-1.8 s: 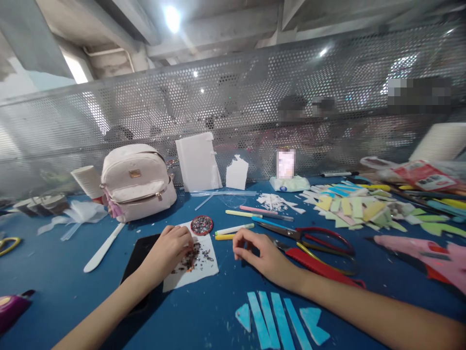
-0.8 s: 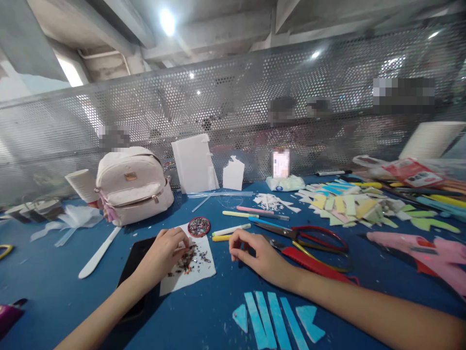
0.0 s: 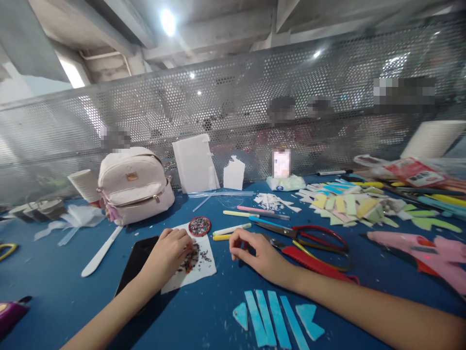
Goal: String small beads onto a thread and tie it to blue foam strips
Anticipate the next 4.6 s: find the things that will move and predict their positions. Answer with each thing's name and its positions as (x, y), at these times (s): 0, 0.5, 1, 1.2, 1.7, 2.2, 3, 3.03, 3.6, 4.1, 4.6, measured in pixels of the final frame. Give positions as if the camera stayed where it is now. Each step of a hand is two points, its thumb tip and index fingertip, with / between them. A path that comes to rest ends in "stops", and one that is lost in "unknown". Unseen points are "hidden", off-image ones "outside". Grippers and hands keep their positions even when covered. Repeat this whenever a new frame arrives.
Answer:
left hand: (185, 245)/(190, 252) (183, 244)/(188, 249) (185, 244)/(189, 250) (186, 245)/(190, 249) (183, 244)/(187, 248) (173, 239)/(180, 239) (179, 246)/(181, 251) (179, 247)/(181, 251) (179, 240)/(181, 241) (175, 241)/(180, 242) (188, 256)/(191, 262)

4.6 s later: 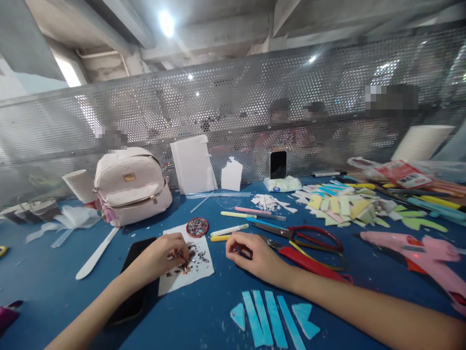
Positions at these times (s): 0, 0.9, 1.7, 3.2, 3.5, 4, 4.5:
left hand: (185, 257)/(188, 263) (183, 256)/(187, 263) (205, 268)/(206, 265) stops

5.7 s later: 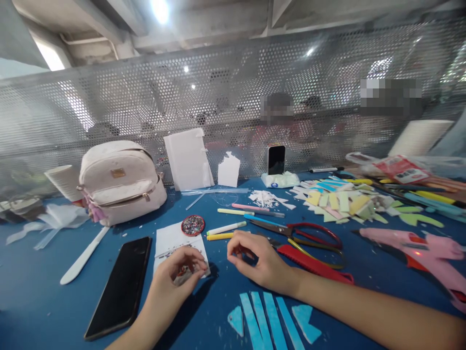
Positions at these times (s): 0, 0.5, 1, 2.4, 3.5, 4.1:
left hand: (201, 269)/(202, 264) (202, 268)/(203, 263) (200, 267)/(203, 263) (202, 264)/(206, 269) (192, 222)/(198, 224) (190, 222)/(194, 225)

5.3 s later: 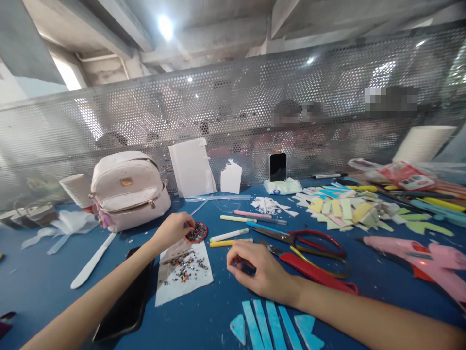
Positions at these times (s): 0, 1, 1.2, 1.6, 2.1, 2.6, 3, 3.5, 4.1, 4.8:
left hand: (190, 228)/(193, 230) (198, 226)/(196, 225) (199, 226)/(197, 226) (199, 226)/(199, 222) (200, 226)/(199, 223) (199, 226)/(200, 221) (198, 225)/(197, 221) (199, 226)/(198, 223) (200, 226)/(200, 220) (196, 222)/(193, 223)

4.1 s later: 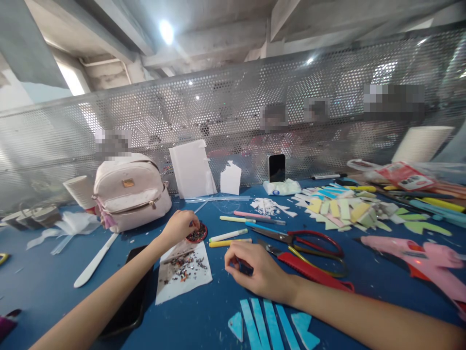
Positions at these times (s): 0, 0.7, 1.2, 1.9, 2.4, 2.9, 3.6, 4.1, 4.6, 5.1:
small dark bead: hidden (193, 223) (195, 248) (209, 281) stops
left hand: (200, 226)/(200, 221) (196, 223)/(193, 224) (193, 247)/(191, 245) (205, 283)/(204, 276) (206, 281)/(204, 271) stops

